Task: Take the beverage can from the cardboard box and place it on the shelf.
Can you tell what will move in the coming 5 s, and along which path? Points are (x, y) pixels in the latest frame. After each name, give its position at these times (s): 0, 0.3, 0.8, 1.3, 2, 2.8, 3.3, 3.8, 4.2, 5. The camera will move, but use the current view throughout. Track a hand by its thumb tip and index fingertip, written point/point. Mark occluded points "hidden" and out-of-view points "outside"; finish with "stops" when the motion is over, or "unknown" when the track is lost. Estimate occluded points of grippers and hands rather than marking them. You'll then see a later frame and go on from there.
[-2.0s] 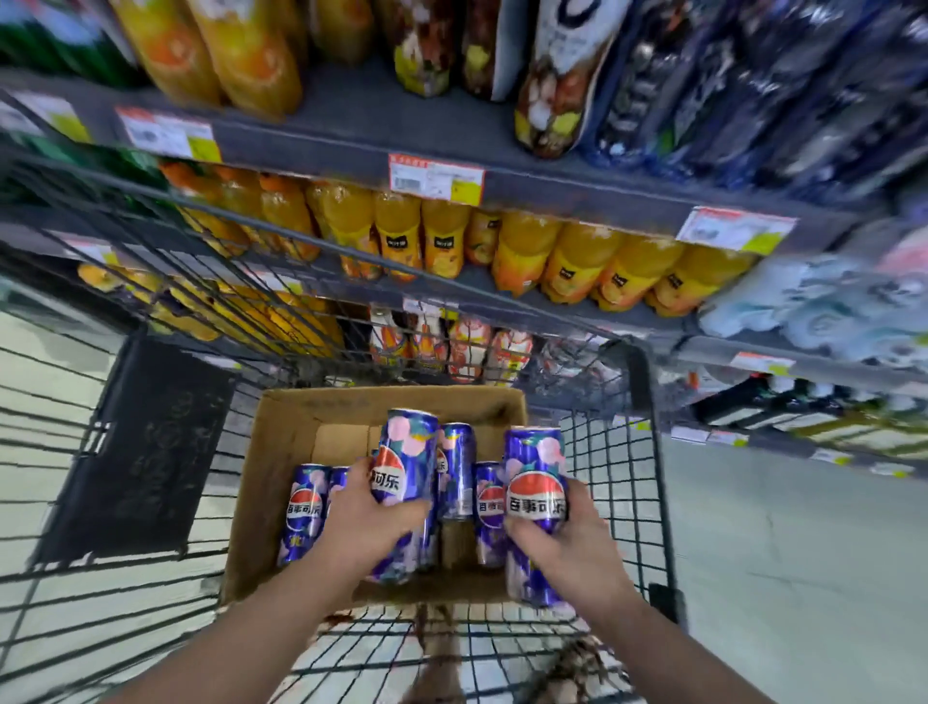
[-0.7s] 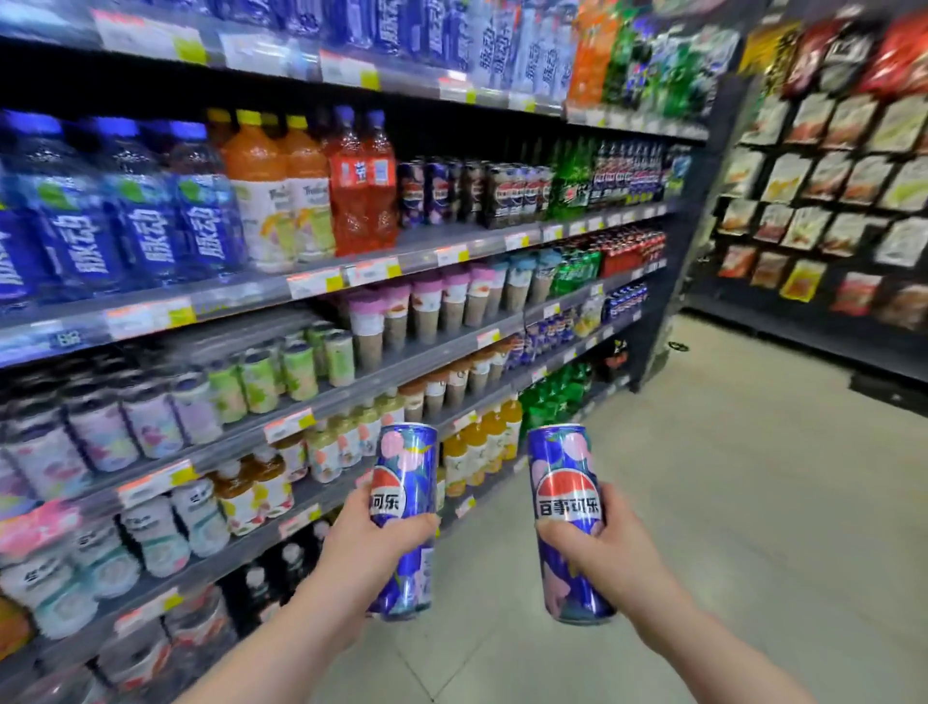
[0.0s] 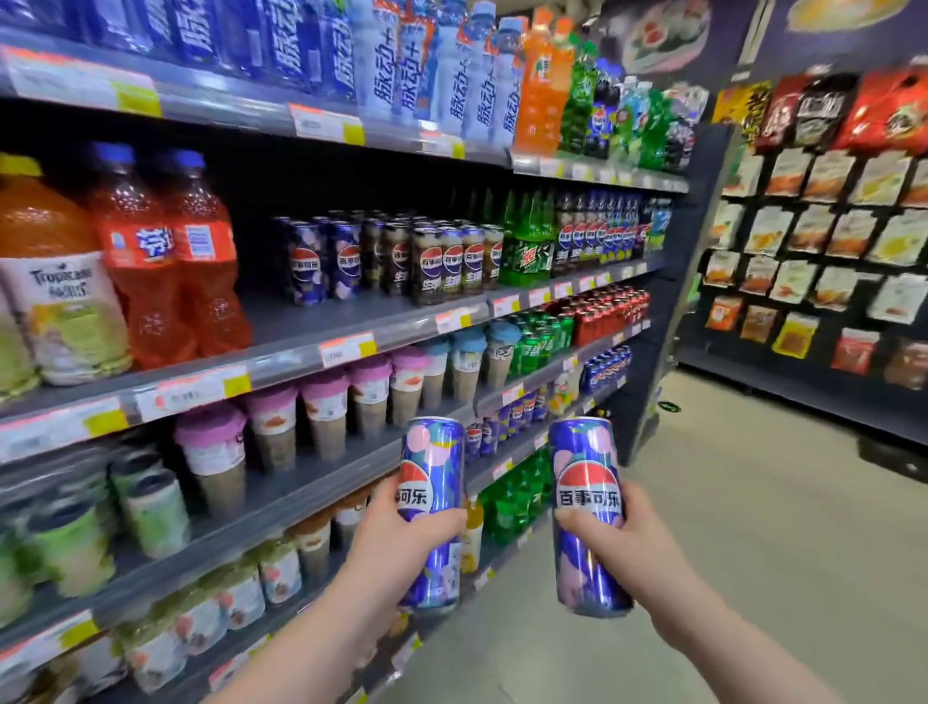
blue peach Pepsi can: (431, 514) (452, 419) (384, 332) (327, 265) (319, 267) (316, 276) (316, 276) (321, 276) (323, 274) hidden
blue peach Pepsi can: (589, 515) (565, 391) (460, 286) (380, 255) (368, 269) (365, 269) (364, 269) (363, 270) (365, 268) hidden
left hand: (472, 518)/(442, 482) (493, 414)/(448, 403) (411, 323)/(376, 315) (354, 265)/(321, 246) (338, 271)/(318, 251) (345, 288)/(293, 267) (342, 298)/(303, 282) (347, 298)/(309, 282) (351, 296)/(301, 275) (210, 594)/(189, 617)
right hand: (556, 518)/(578, 498) (543, 396)/(553, 378) (444, 290)/(451, 273) (365, 263)/(378, 244) (359, 281)/(364, 260) (362, 293)/(362, 268) (362, 293)/(362, 273) (362, 292)/(361, 273) (364, 292)/(369, 262) (270, 467)/(215, 450)

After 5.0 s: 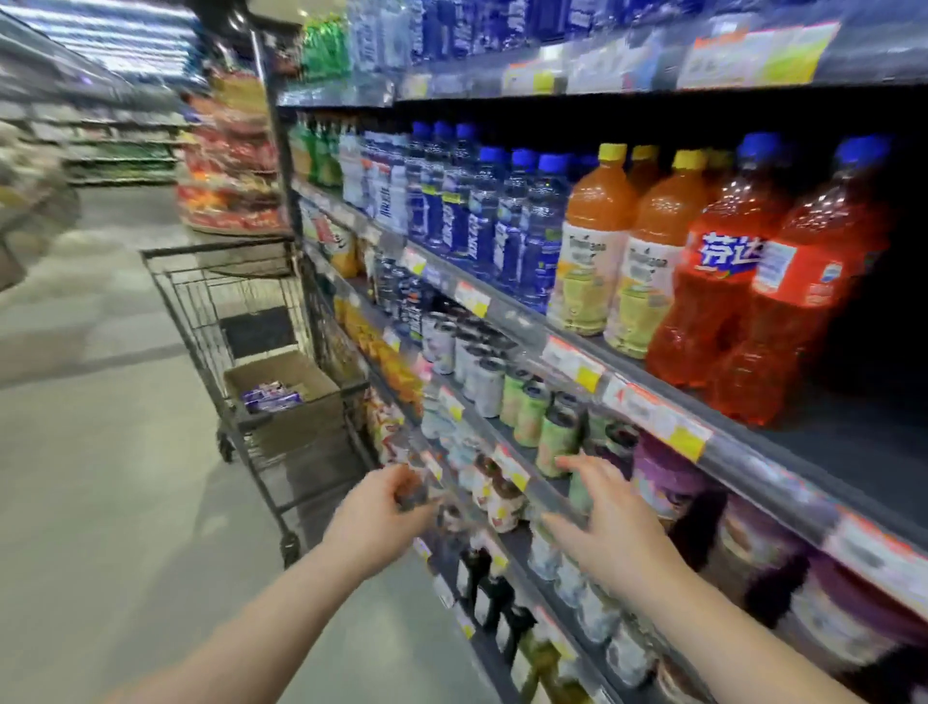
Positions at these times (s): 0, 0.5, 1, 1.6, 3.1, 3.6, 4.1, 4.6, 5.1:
blue peach Pepsi can: hidden hidden (300, 409) (300, 409) (305, 418) (297, 401) (298, 400) (287, 346) (244, 372)
blue peach Pepsi can: hidden hidden (282, 404) (282, 404) (282, 404) (280, 404) (281, 390) (269, 330) (229, 319)
left hand: (437, 500)/(420, 491) (157, 473)/(151, 465) (159, 403)/(153, 400) (233, 337)/(232, 336) (283, 391)/(290, 387) (296, 401)/(295, 401) (287, 394)/(295, 388) (284, 334)/(290, 327) (253, 326)/(274, 316)
right hand: (541, 498)/(547, 442) (264, 459)/(287, 424) (255, 392)/(271, 376) (284, 338)/(297, 333) (304, 401)/(324, 412) (294, 387)/(314, 388) (293, 387)/(318, 386) (284, 337)/(308, 327) (248, 355)/(271, 342)

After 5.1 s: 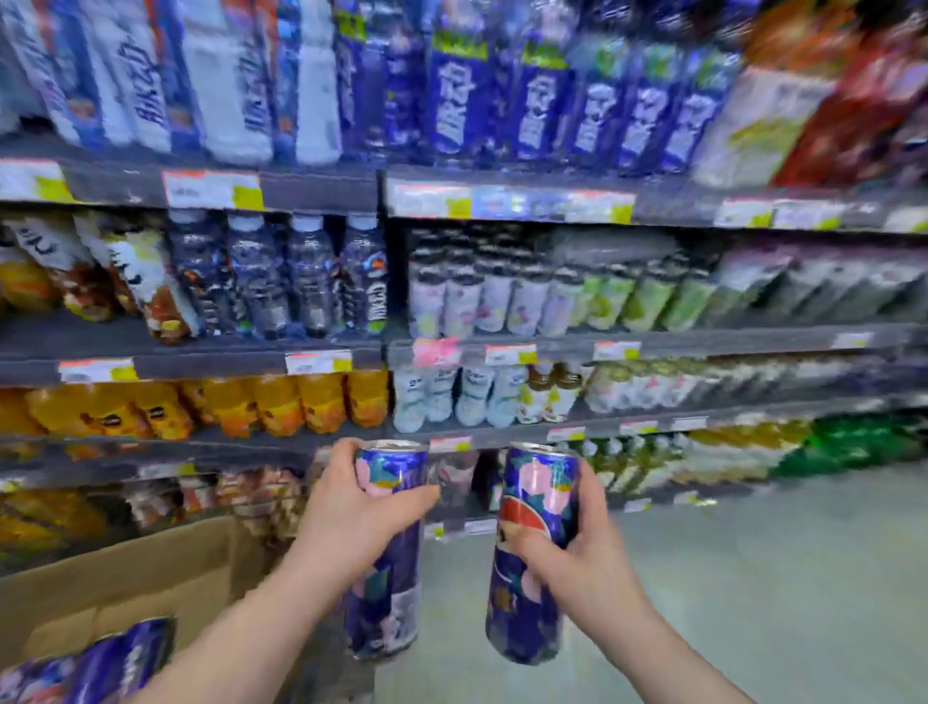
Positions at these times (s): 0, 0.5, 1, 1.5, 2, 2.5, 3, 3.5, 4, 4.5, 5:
blue peach Pepsi can: (532, 552) outside outside outside outside (923, 117) (920, 112) (880, 102) (875, 102) (888, 93) (888, 93)
blue peach Pepsi can: (386, 547) outside outside outside outside outside outside outside outside outside (905, 123)
left hand: (453, 490)/(390, 450) outside/(871, 410) outside outside outside outside outside outside outside outside (901, 115)/(869, 88)
right hand: (506, 528)/(537, 460) outside outside outside (894, 118)/(909, 77) (869, 124)/(884, 78) (877, 107)/(856, 72) (848, 102)/(822, 71) (844, 102)/(817, 68) (895, 59)/(885, 21) (927, 65)/(909, 54)

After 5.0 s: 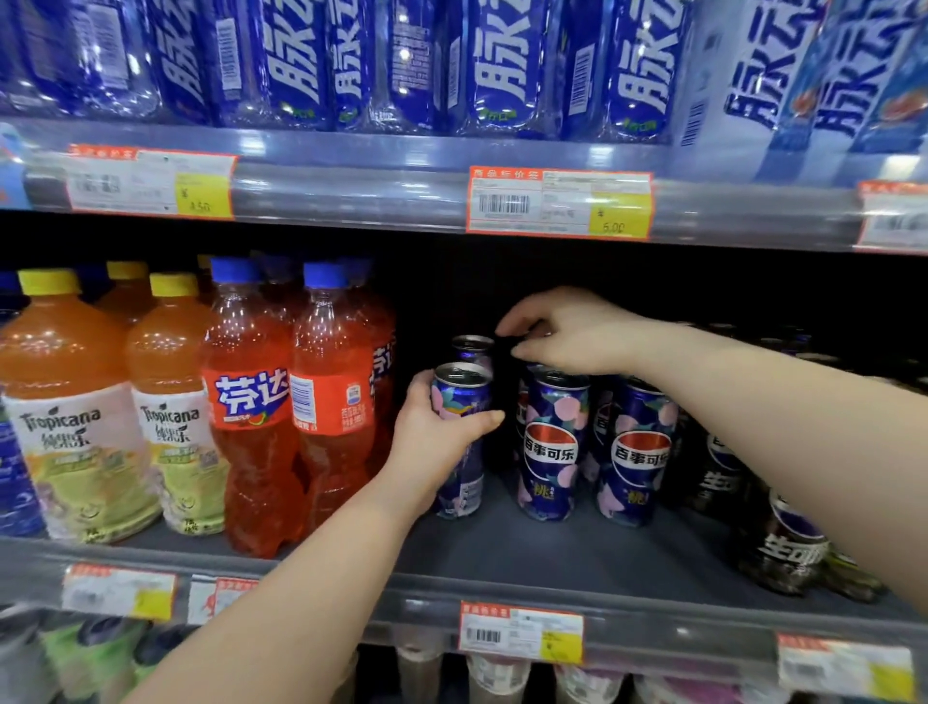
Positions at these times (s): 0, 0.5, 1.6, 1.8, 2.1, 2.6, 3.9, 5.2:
blue peach Pepsi can: (460, 440) (460, 438) (472, 434) (472, 430) (476, 421) (472, 422) hidden hidden
left hand: (497, 418)/(455, 371) (494, 474)/(419, 394) (482, 478)/(439, 411) (469, 466)/(433, 406) (474, 470)/(437, 409) (475, 471)/(437, 410) unknown
right hand: (508, 347)/(491, 328) (457, 408)/(424, 359) (451, 411)/(446, 356) (459, 404)/(453, 357) (460, 394)/(461, 340) (452, 393)/(473, 349) outside outside

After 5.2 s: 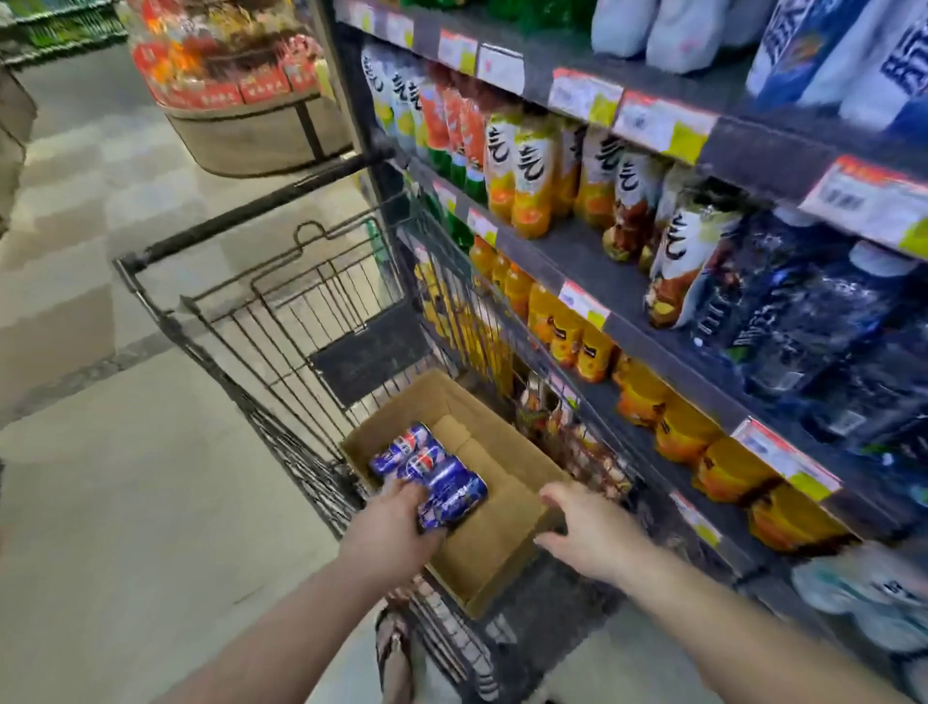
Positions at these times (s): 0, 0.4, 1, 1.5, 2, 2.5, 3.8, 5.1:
blue peach Pepsi can: (457, 501) (457, 501) (454, 503) (460, 505) (481, 511) (484, 502) hidden hidden
blue peach Pepsi can: (439, 485) (439, 485) (439, 485) (439, 485) (454, 514) (443, 478) hidden hidden
left hand: (448, 526)/(430, 484) (435, 472)/(434, 449) (427, 484)/(435, 457) (430, 484)/(439, 459) (458, 517)/(452, 496) (458, 488)/(458, 467) unknown
right hand: (530, 533)/(532, 489) (480, 496)/(495, 478) (441, 493)/(471, 505) (446, 484)/(471, 496) (469, 488)/(501, 496) (474, 484)/(496, 478) unknown

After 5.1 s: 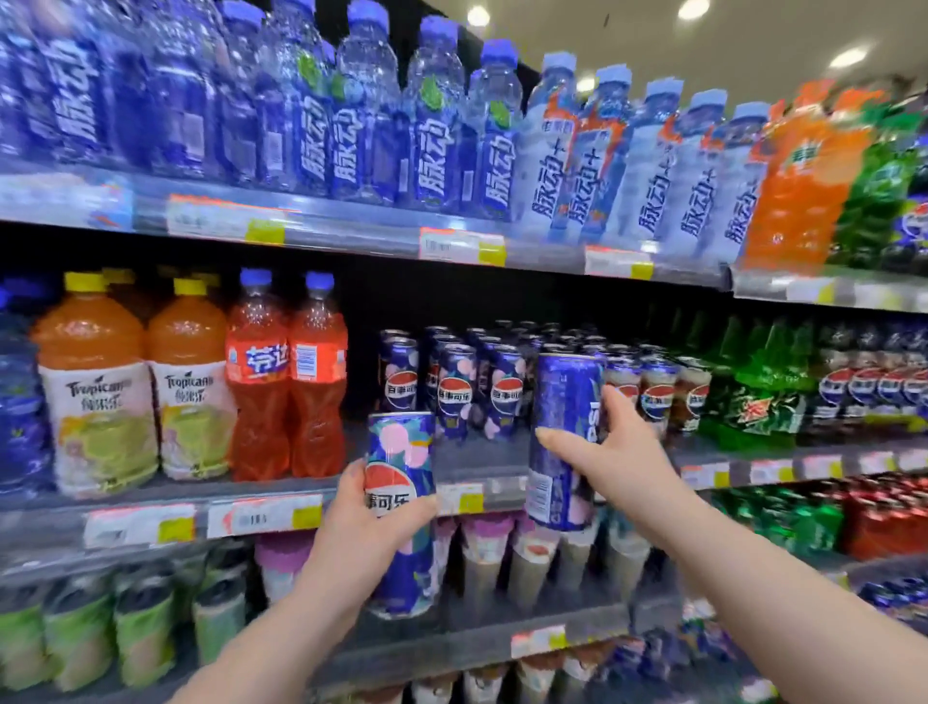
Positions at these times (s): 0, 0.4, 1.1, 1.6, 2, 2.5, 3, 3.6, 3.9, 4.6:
blue peach Pepsi can: (564, 440) (457, 385) (407, 405) (397, 401) (404, 401) (400, 400) (401, 400) (409, 381) stops
blue peach Pepsi can: (400, 514) (352, 464) (347, 432) (347, 432) (348, 438) (367, 438) (375, 431) (424, 400) (420, 404) (398, 414)
left hand: (451, 501)/(407, 468) (391, 456)/(343, 430) (383, 434)/(346, 402) (388, 431)/(346, 398) (386, 435)/(345, 401) (398, 436)/(358, 403) (405, 434)/(368, 396) (448, 412)/(415, 375) (453, 413)/(414, 383) (427, 445)/(379, 395)
right hand: (536, 436)/(559, 398) (434, 387)/(459, 352) (397, 398)/(420, 331) (376, 377)/(391, 335) (385, 372)/(391, 335) (405, 389)/(369, 341) (389, 385)/(382, 336) (420, 349)/(407, 327) (414, 376)/(403, 340) (444, 349)/(443, 337)

